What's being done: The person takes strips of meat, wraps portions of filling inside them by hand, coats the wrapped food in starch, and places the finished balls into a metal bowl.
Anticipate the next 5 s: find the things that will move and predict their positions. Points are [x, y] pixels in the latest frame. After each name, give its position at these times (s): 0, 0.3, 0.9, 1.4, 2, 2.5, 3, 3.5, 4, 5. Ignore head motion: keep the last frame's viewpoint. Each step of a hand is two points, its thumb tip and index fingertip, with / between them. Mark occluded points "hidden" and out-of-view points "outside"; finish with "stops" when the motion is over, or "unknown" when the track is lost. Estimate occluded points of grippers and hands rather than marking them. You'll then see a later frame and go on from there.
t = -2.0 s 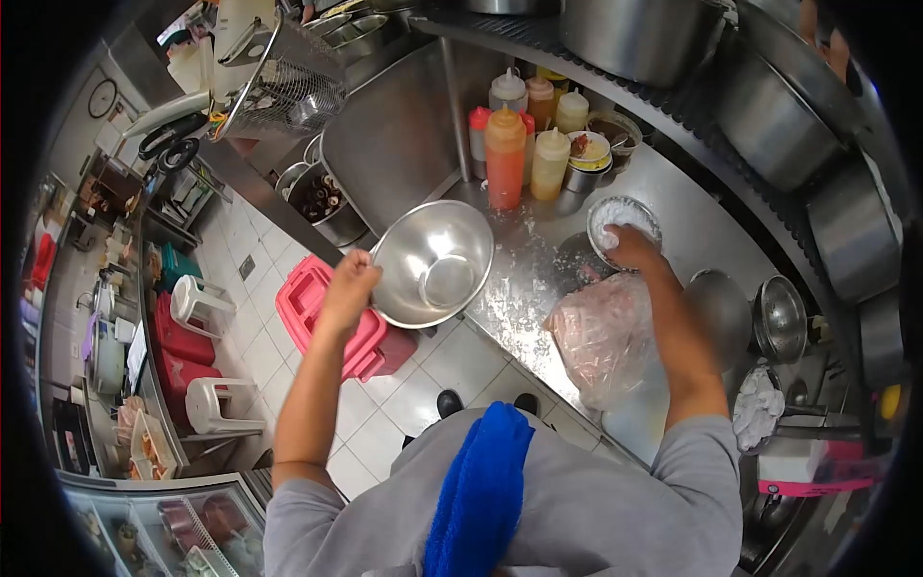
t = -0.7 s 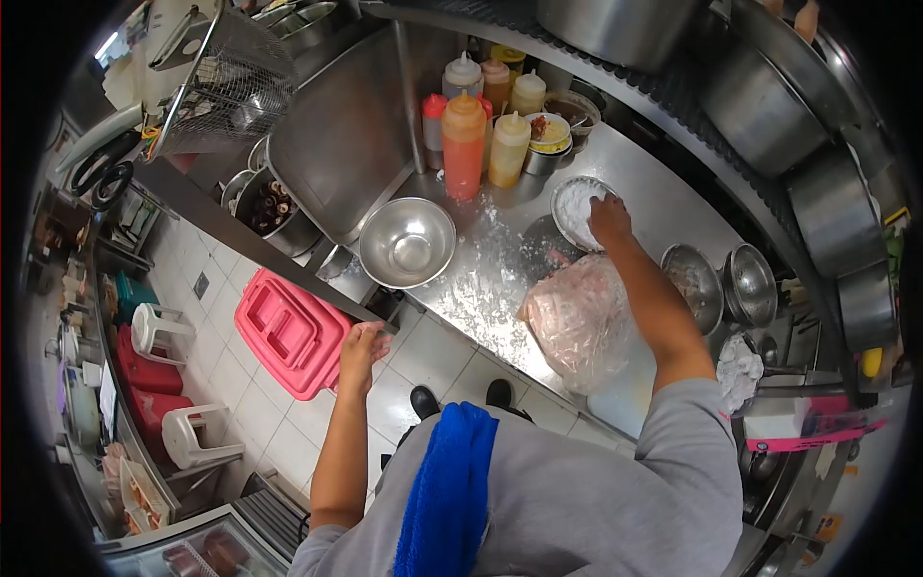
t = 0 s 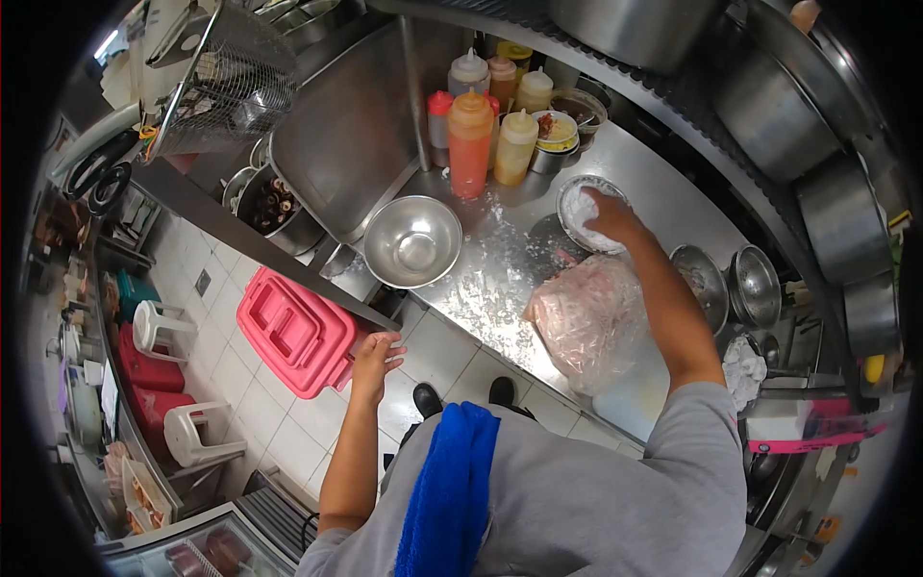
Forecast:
starch-coated meat ball: [587, 212] [583, 219] [594, 207] [401, 239] stops
clear plastic bag of meat: [588, 320] [588, 320] [588, 320] [588, 320] [591, 306] [587, 302] [593, 312] [587, 305] [597, 308] [611, 317]
left hand: [387, 336]/[393, 338] [390, 341]/[396, 342] [379, 275]/[386, 280] [389, 268]/[392, 267] [624, 374]/[613, 351] [624, 349]/[608, 330] [580, 321]/[576, 318] [571, 336]/[571, 331] [572, 331]/[572, 326] [619, 289]/[632, 295]
right hand: [588, 225]/[583, 196] [582, 236]/[580, 204] [588, 220]/[589, 199] [402, 255]/[397, 224] [662, 339]/[659, 329] [634, 343]/[630, 338] [630, 337]/[628, 331] [589, 334]/[594, 333] [607, 344]/[610, 339] [612, 344]/[619, 335]

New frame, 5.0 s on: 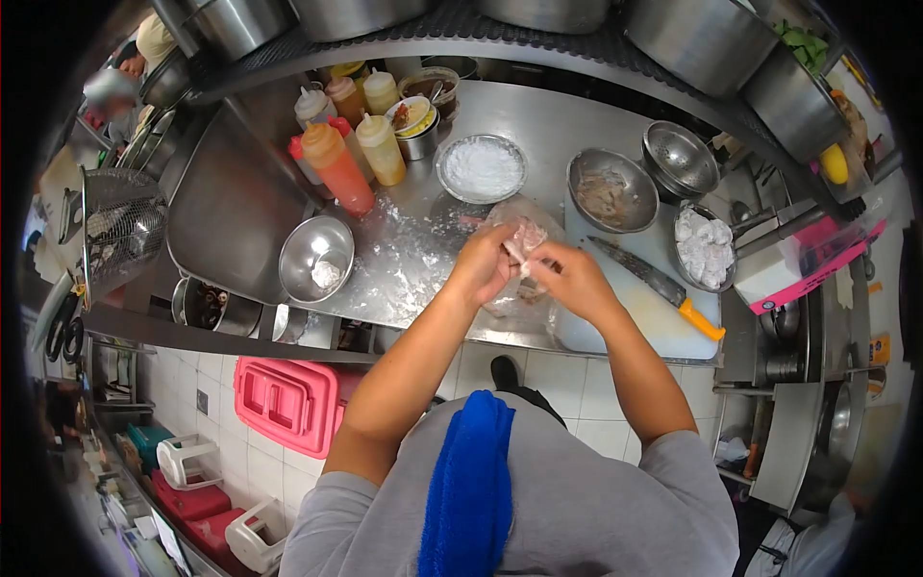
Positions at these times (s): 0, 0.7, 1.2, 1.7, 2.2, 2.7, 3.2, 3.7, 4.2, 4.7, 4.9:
thin pink meat strip: [519, 250] [526, 253] [536, 264] [530, 266] [476, 254] [432, 258] [409, 299] [417, 283] [410, 281] [406, 276] [400, 269]
left hand: [510, 224]/[528, 223] [525, 256]/[535, 255] [527, 260]/[530, 260] [522, 268]/[518, 262] [436, 217]/[443, 213] [425, 232]/[431, 229] [381, 282]/[388, 275] [387, 246]/[391, 246] [390, 223]/[392, 210] [402, 289]/[400, 278] [396, 299]/[394, 288]
right hand: [526, 277]/[531, 266] [532, 261]/[536, 252] [548, 258]/[538, 259] [535, 268]/[525, 266] [552, 275]/[554, 272] [436, 257]/[430, 256] [431, 306]/[424, 309] [431, 300]/[433, 292] [440, 313]/[448, 295] [416, 269]/[412, 260] [426, 306]/[422, 298]

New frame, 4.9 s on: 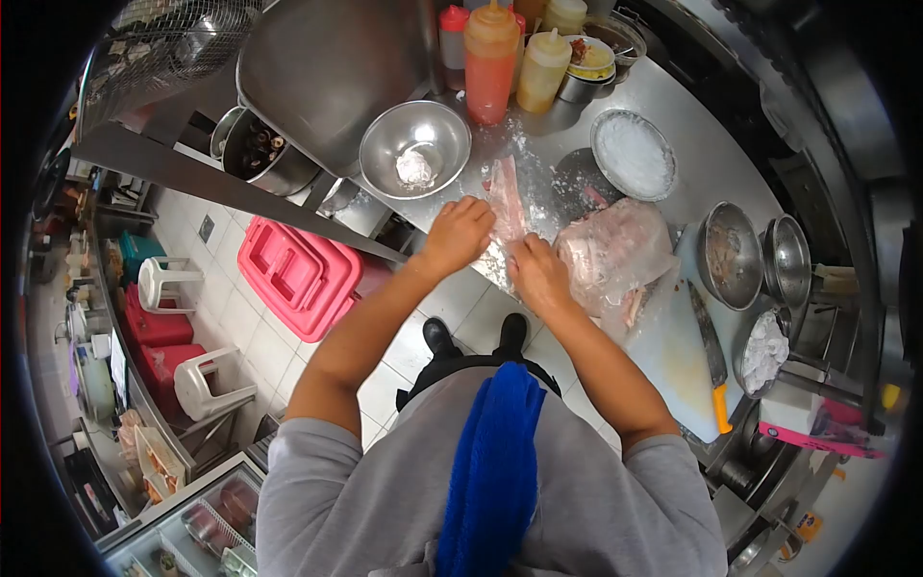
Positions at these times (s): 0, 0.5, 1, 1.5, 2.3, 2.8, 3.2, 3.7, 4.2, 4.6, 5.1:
thin pink meat strip: [508, 209] [511, 238] [509, 240] [532, 233] [505, 214] [509, 206] [506, 201] [509, 202] [514, 221] stops
left hand: [486, 237]/[490, 226] [517, 182]/[524, 170] [518, 182]/[523, 170] [519, 170]/[520, 163] [471, 199]/[475, 178] [497, 205]/[487, 192] [491, 193]/[480, 188] [505, 180]/[485, 175] [504, 162]/[491, 162] [507, 159]/[493, 161] [507, 160]/[501, 154]
right hand: [514, 261]/[515, 252] [520, 210]/[529, 201] [512, 189]/[521, 179] [516, 202]/[529, 196] [525, 265]/[528, 255] [497, 254]/[510, 244] [482, 249]/[504, 234] [500, 228]/[508, 219] [518, 215]/[520, 215] [507, 246]/[519, 237] [520, 252]/[529, 238]

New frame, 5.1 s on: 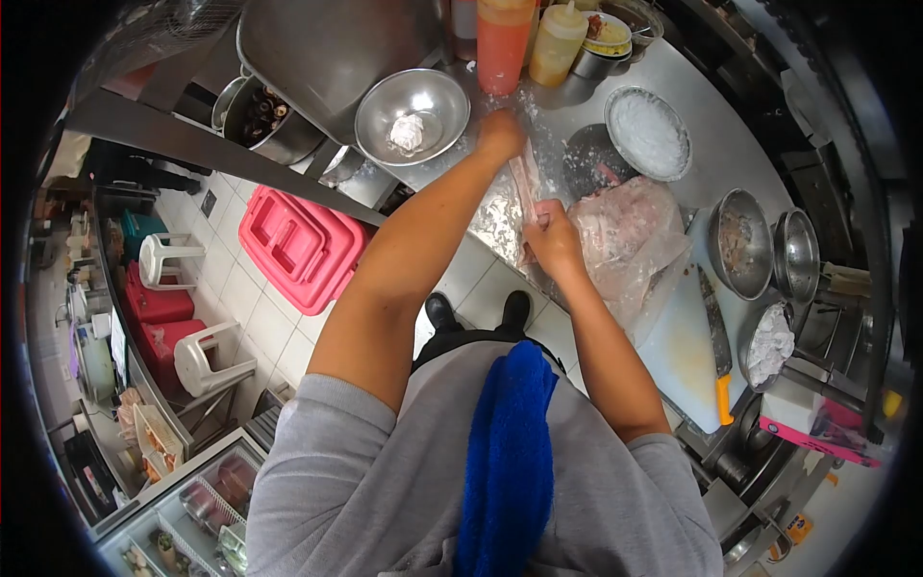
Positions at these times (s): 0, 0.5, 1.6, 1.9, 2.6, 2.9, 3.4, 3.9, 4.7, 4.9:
left hand: [518, 131]/[511, 126] [536, 136]/[538, 133] [522, 154]/[524, 134] [519, 235]/[516, 218] [531, 294]/[531, 284] [489, 242]/[487, 235] [517, 232]/[515, 228] [507, 256]/[504, 254] [495, 262]/[494, 259] [473, 265]/[472, 262]
right hand: [528, 226]/[539, 211] [534, 240]/[542, 223] [542, 242]/[546, 229] [545, 251]/[547, 239] [551, 252]/[551, 251] [554, 287]/[551, 279] [788, 259]/[786, 251] [739, 251]/[738, 238] [666, 151]/[657, 140] [654, 151]/[644, 142]

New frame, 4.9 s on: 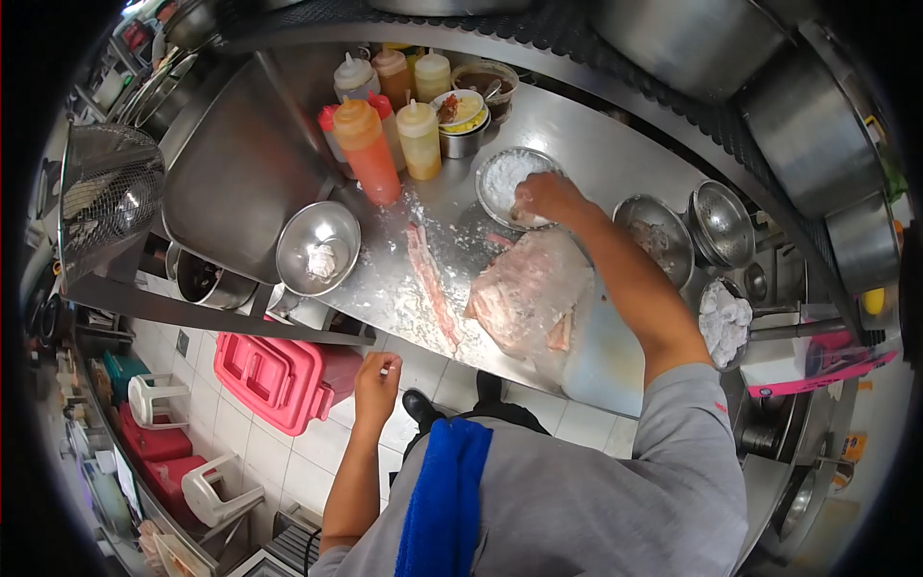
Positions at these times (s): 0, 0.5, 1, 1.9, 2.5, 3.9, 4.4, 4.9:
portion of shrimp filling: [522, 213] [526, 191] [486, 201] [440, 315] [435, 309] stops
left hand: [397, 363]/[396, 360] [395, 361]/[393, 361] [395, 349]/[391, 345] [433, 315]/[432, 298] stops
right hand: [530, 203]/[521, 198] [526, 199]/[522, 193] [490, 211]/[487, 198] [469, 351]/[462, 337] [454, 275]/[457, 272] [412, 235]/[409, 232] [419, 248]/[418, 247] [452, 353]/[448, 346]

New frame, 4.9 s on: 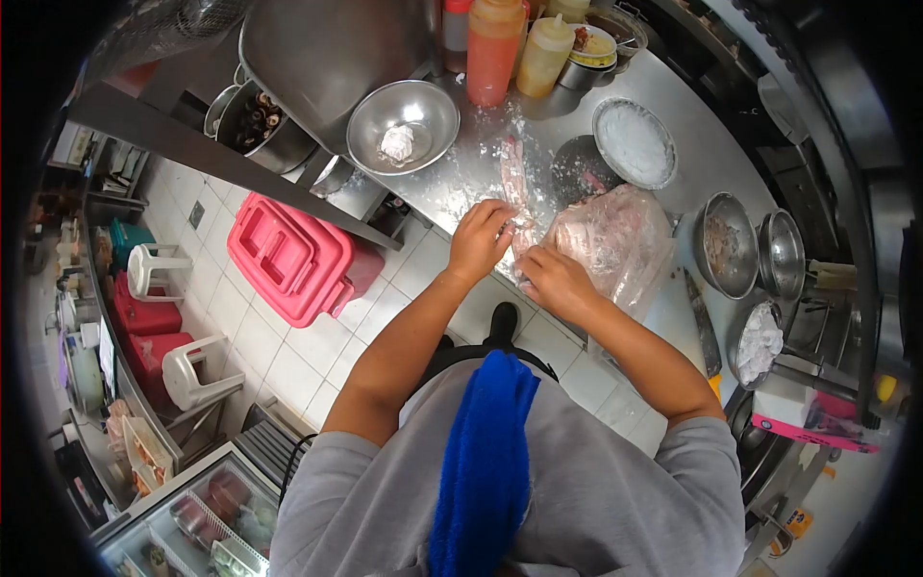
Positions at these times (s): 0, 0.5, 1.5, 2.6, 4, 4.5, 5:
thin pink meat strip: [516, 202] [516, 203] [515, 183] [514, 179] [515, 188] stops
left hand: [510, 228]/[514, 213] [512, 229]/[515, 214] [511, 223]/[518, 203] [512, 225]/[521, 201] [508, 239]/[522, 213] [511, 221]/[517, 199] [510, 215]/[509, 183]
right hand: [527, 280]/[525, 271] [527, 272]/[531, 264] [515, 168]/[510, 160] [527, 186]/[529, 187] [527, 215]/[524, 205] [530, 217]/[532, 190] [531, 218]/[523, 197]

